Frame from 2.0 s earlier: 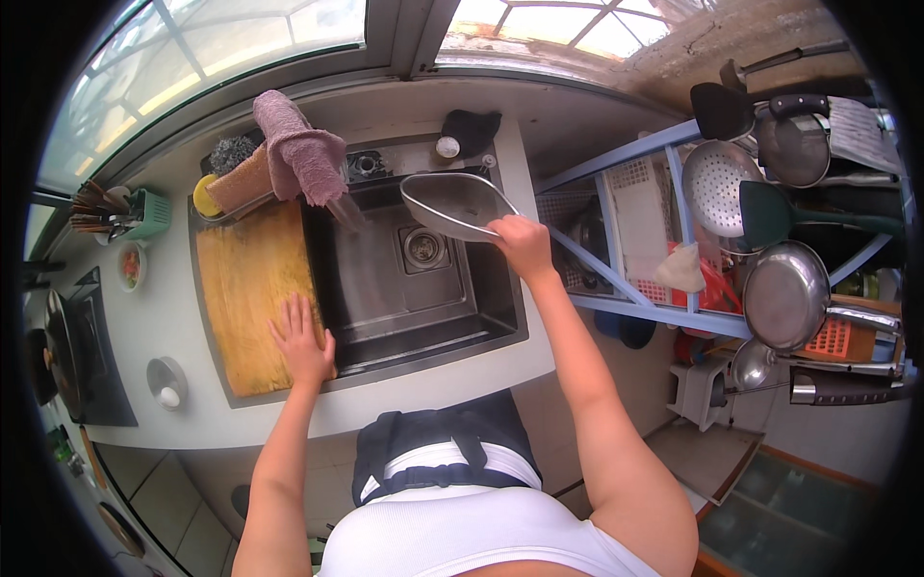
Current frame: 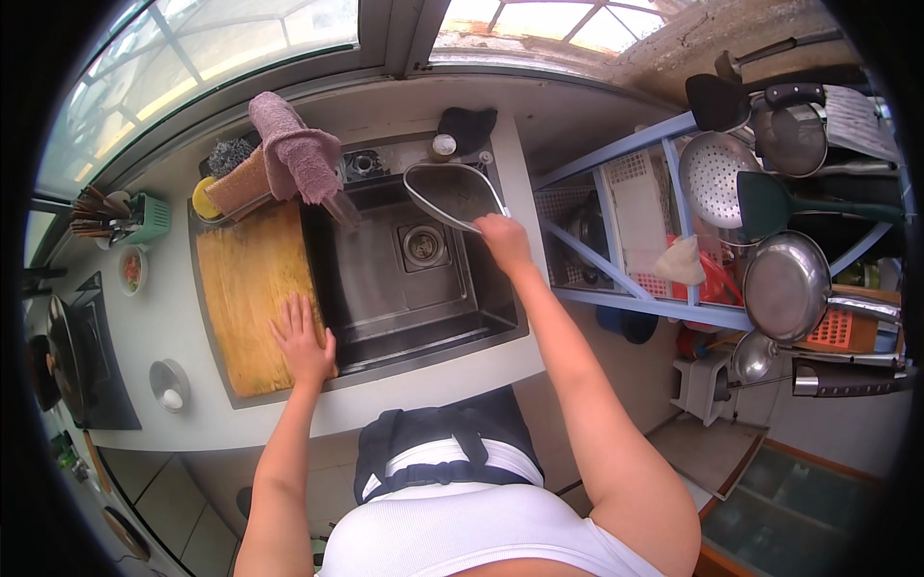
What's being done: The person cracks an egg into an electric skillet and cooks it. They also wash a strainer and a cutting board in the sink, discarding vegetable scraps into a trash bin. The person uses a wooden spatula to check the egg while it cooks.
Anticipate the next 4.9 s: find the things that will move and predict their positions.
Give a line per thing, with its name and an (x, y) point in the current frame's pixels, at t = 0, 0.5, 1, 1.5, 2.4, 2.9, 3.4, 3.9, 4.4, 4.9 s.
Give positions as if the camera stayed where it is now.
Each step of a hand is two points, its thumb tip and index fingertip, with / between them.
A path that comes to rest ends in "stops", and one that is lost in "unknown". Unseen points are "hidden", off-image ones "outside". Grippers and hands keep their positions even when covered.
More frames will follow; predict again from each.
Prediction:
small steel bowl: (170, 385) (170, 385) (170, 385) (170, 385) (170, 385) (170, 385) (175, 352) (119, 367) hidden hidden
white egg in shell: (172, 398) (172, 398) (172, 398) (172, 398) (172, 398) (172, 398) (181, 364) (129, 373) (85, 424) hidden
right hand: (481, 230)/(484, 228) (463, 263)/(472, 221) (410, 352)/(406, 320) (445, 290)/(448, 271) (426, 407)/(410, 390) (201, 371)/(205, 342) (199, 330)/(196, 304) (148, 338)/(143, 305) unknown

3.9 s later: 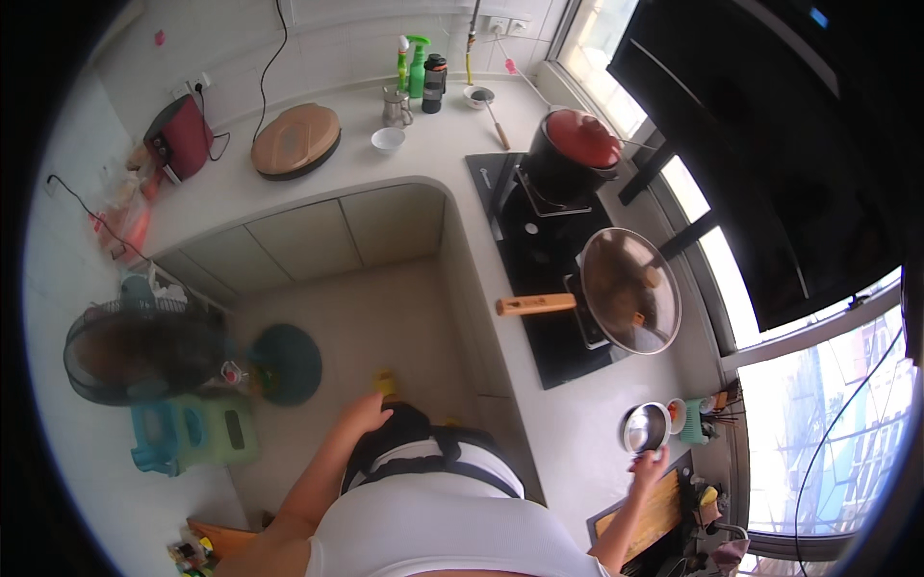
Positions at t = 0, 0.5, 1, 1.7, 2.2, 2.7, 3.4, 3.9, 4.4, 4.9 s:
small steel bowl: (645, 428) (601, 242) (464, 127) (444, 147) (433, 129) stops
white egg in shell: (637, 436) (557, 280) (466, 142) (447, 160) (438, 143) (438, 143) (426, 124) (422, 119) (410, 101) (413, 78)
tan electric skillet lid: (296, 138) (296, 138) (296, 138) (291, 145) (287, 101) (289, 79) stops
left hand: (393, 414)/(380, 394) (337, 342)/(330, 324) (311, 281)/(304, 275) (298, 191)/(294, 186) (274, 107)/(266, 101) (279, 56)/(274, 53) (290, 31)/(283, 28) (292, 22)/(285, 29) (278, 30)/(279, 28) (288, 30)/(281, 29)
right hand: (648, 451)/(663, 442) (629, 286)/(627, 276) (481, 150)/(490, 145) (456, 164)/(466, 160) (460, 145)/(470, 145) (444, 138)/(444, 133) (436, 142)/(439, 131) (437, 148)/(440, 141) (429, 143)/(431, 137) (440, 134)/(442, 126)

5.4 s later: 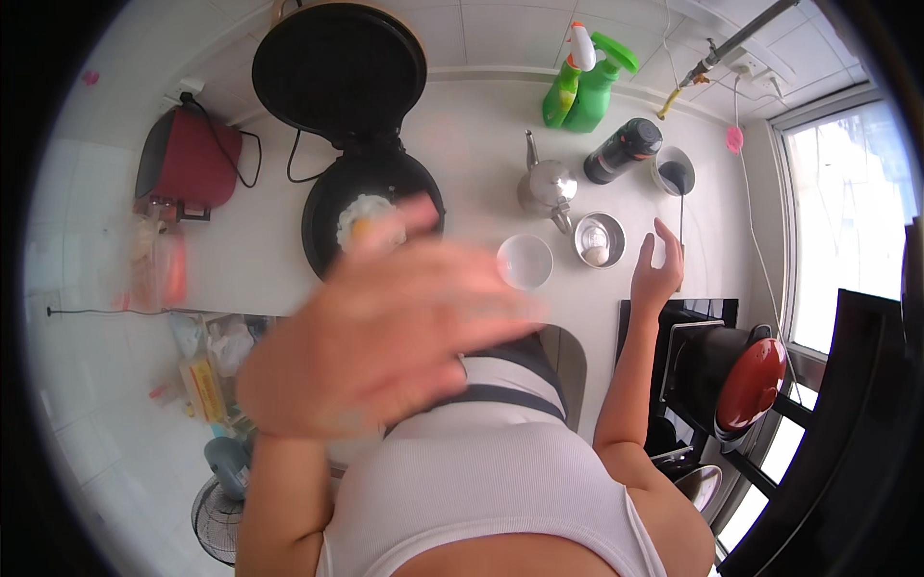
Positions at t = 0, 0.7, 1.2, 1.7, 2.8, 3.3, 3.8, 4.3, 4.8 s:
wooden spatula: hidden hidden hidden hidden (681, 551) outside outside (469, 457) (433, 271)
left hand: (473, 388)/(507, 304) (529, 576)/(552, 561) outside/(564, 574) outside outside outside outside (455, 500)/(459, 473) (345, 408)/(352, 392)
right hand: (650, 235)/(658, 221) (594, 533)/(593, 540) outside (639, 572)/(642, 570) (679, 555)/(679, 553) outside outside (487, 486)/(492, 472) (452, 289)/(447, 276)

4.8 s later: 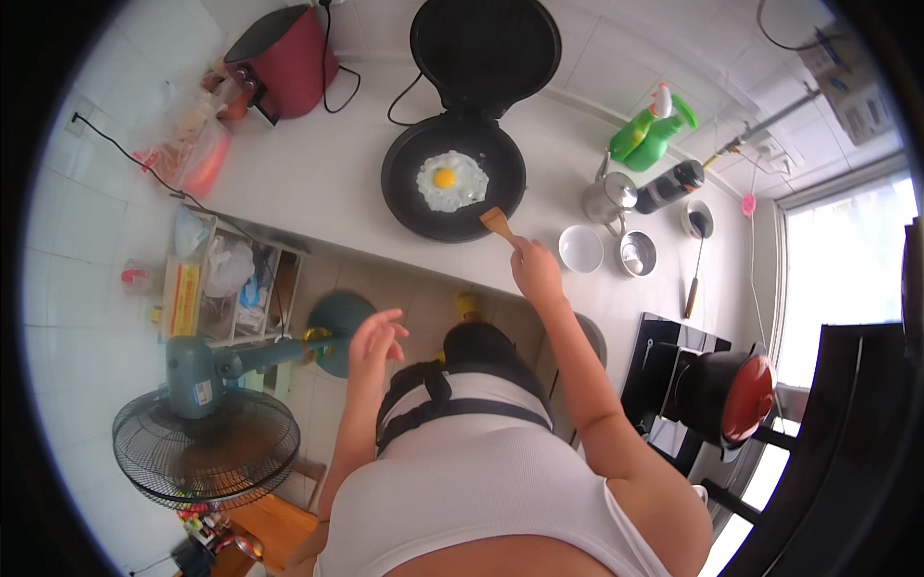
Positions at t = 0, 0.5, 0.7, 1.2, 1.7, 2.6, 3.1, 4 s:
wooden spatula: (504, 231) (491, 218) (490, 227) (491, 222) (494, 211) (499, 201) (503, 206) (507, 189)
left hand: (390, 328)/(401, 315) (397, 265)/(407, 254) (394, 255)/(405, 244) (393, 254)/(404, 244) (398, 253)/(409, 243) (414, 257)/(424, 247) stops
right hand: (518, 251)/(514, 240) (511, 241)/(502, 225) (509, 250)/(500, 235) (507, 249)/(501, 229) (512, 234)/(503, 214) (524, 226)/(512, 210) (530, 229)/(515, 214) (537, 204)/(520, 191)

